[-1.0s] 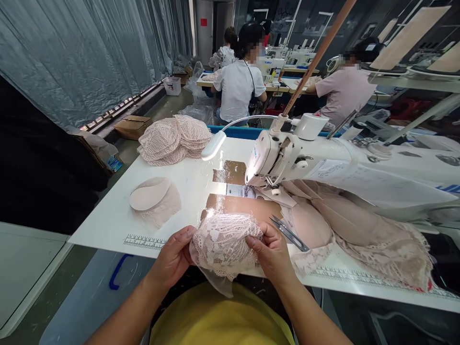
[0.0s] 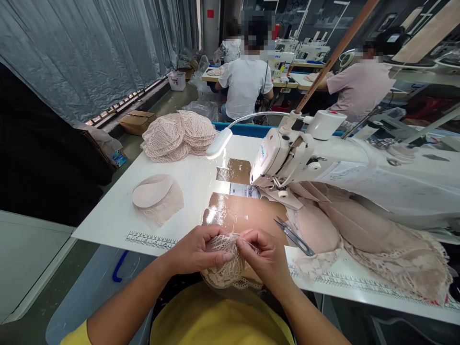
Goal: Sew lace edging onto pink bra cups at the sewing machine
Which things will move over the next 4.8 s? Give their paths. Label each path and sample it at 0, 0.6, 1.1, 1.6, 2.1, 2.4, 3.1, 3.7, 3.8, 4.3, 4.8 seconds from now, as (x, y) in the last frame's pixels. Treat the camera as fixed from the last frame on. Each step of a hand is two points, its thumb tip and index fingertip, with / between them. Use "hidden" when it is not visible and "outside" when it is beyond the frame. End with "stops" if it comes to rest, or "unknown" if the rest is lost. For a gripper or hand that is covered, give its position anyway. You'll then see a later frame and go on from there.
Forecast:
pink bra cup with lace: (226, 263) (230, 261) (240, 258) (232, 232) (225, 192) (229, 196) (229, 190) (228, 191) (229, 190) (236, 226) (234, 227)
left hand: (230, 256)/(231, 247) (238, 237)/(233, 246) (243, 237)/(241, 244) (224, 203)/(218, 210) (241, 204)/(245, 210) (252, 215)/(246, 219) (249, 198)/(254, 197) (243, 197)/(250, 191) (240, 196)/(248, 189) (231, 219)/(246, 225) (246, 211)/(253, 205)
right hand: (239, 240)/(242, 249) (241, 237)/(246, 247) (246, 232)/(248, 241) (258, 218)/(254, 220) (269, 205)/(258, 207) (259, 213)/(250, 214) (260, 208)/(250, 200) (261, 209)/(249, 199) (261, 209)/(249, 199) (265, 208)/(252, 204) (262, 210)/(250, 200)

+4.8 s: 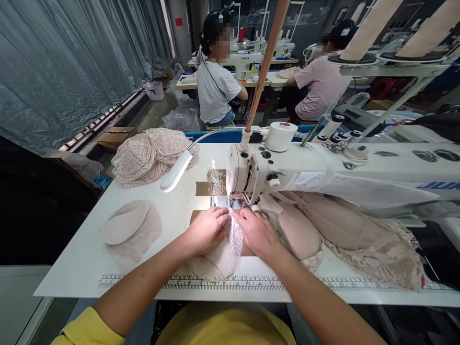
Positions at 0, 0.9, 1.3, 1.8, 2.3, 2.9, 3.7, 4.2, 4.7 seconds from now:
pink bra cup with lace: (218, 246) (210, 231) (206, 226) (206, 228) (205, 227) (205, 227) (204, 226) (204, 215) (204, 203)
left hand: (227, 227)/(234, 219) (220, 224)/(230, 218) (222, 225)/(220, 232) (220, 235)/(229, 234) (222, 235)/(232, 231) (222, 236)/(234, 232) (219, 232)/(230, 222) (217, 223)/(230, 211) (220, 212)/(230, 208)
right hand: (244, 222)/(232, 213) (249, 218)/(237, 214) (248, 219)/(238, 219) (251, 249)/(235, 242) (249, 248)/(233, 238) (251, 241)/(236, 233) (251, 240)/(238, 237) (245, 230)/(236, 230) (243, 223)/(232, 214)

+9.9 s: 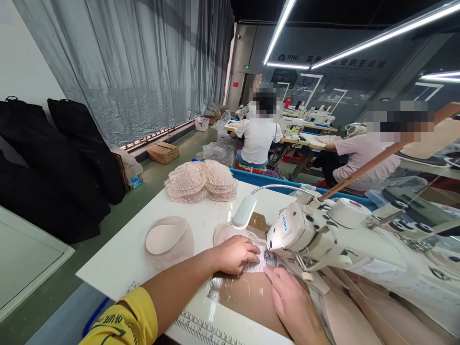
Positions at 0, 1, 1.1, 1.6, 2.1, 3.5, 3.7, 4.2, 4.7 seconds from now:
left hand: (247, 263)/(259, 264) (252, 268)/(264, 265) (251, 268)/(262, 266) (248, 269)/(261, 266) (249, 267)/(263, 266) (256, 263)/(268, 262) (257, 260)/(268, 259) (258, 259)/(268, 257) (256, 256)/(261, 249)

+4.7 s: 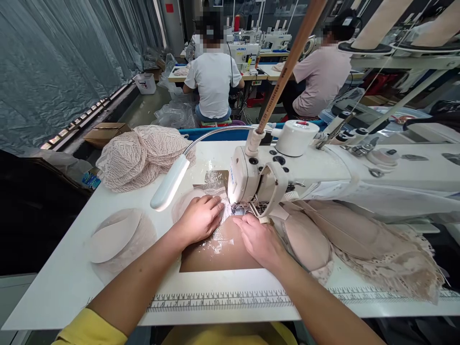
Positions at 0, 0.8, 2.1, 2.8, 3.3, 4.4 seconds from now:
pink bra cup with lace: (201, 210) (210, 237) (211, 219) (210, 217) (209, 216) (207, 213)
left hand: (220, 216)/(225, 207) (228, 228)/(234, 221) (225, 224)/(234, 218) (227, 232)/(232, 222) (226, 231)/(234, 222) (226, 224)/(223, 230)

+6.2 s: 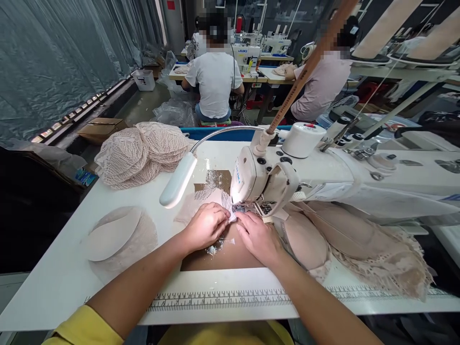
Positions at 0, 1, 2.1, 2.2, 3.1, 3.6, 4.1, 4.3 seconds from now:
pink bra cup with lace: (206, 212) (206, 209) (192, 192) stops
pink bra cup with lace: (119, 240) (119, 240) (119, 240) (119, 240) (214, 274) (223, 250) stops
left hand: (229, 221)/(230, 225) (230, 231)/(233, 226) (212, 203)/(213, 192) (211, 205)/(212, 191) (209, 257)/(222, 240) (221, 223)/(224, 218) (231, 233)/(234, 229) (230, 234)/(233, 224)
right hand: (241, 224)/(234, 214) (242, 229)/(233, 223) (244, 227)/(232, 220) (244, 227)/(232, 221) (244, 242)/(239, 247) (237, 239)/(237, 239) (239, 234)/(236, 231) (238, 234)/(236, 223)

